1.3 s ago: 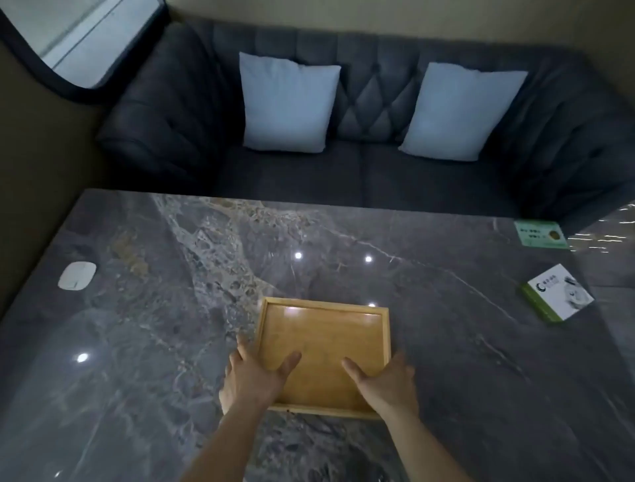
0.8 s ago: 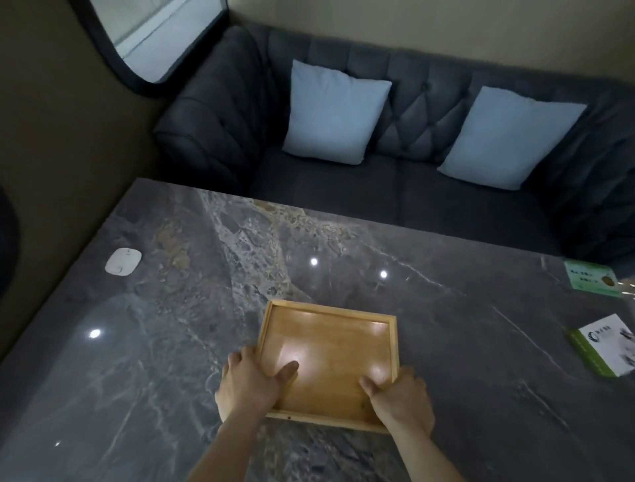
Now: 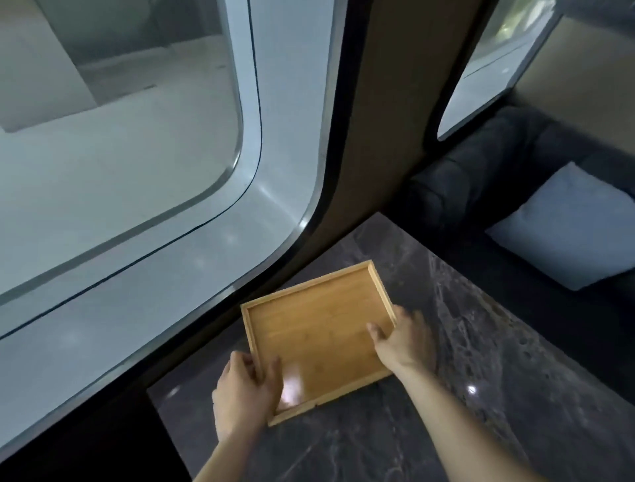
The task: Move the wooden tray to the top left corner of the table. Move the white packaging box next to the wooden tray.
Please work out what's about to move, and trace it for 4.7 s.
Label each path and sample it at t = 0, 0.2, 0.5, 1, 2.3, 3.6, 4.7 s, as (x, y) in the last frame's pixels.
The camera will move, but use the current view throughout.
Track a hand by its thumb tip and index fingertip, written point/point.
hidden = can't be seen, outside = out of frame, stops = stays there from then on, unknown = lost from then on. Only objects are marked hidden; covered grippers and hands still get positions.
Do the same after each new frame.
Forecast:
wooden tray: (319, 340) (307, 334) (303, 325) (304, 320) (316, 307) stops
left hand: (277, 357)/(259, 370) (268, 359)/(252, 373) (266, 363)/(256, 369) (290, 354)/(260, 346) (423, 388)/(395, 322) outside outside
right hand: (370, 321)/(394, 310) (353, 305)/(374, 288) (345, 296)/(363, 277) (329, 319)/(351, 277) (442, 393)/(470, 349) outside outside

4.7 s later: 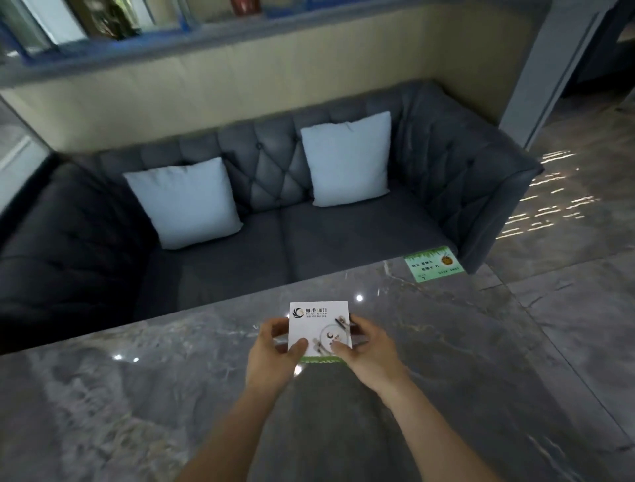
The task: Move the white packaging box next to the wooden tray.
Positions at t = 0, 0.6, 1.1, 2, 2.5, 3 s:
white and green packaging box: (319, 330) (112, 400) outside outside outside outside
left hand: (302, 342)/(289, 323) (91, 418)/(82, 393) outside outside outside outside
right hand: (331, 346)/(338, 320) (125, 441)/(123, 395) outside outside outside outside

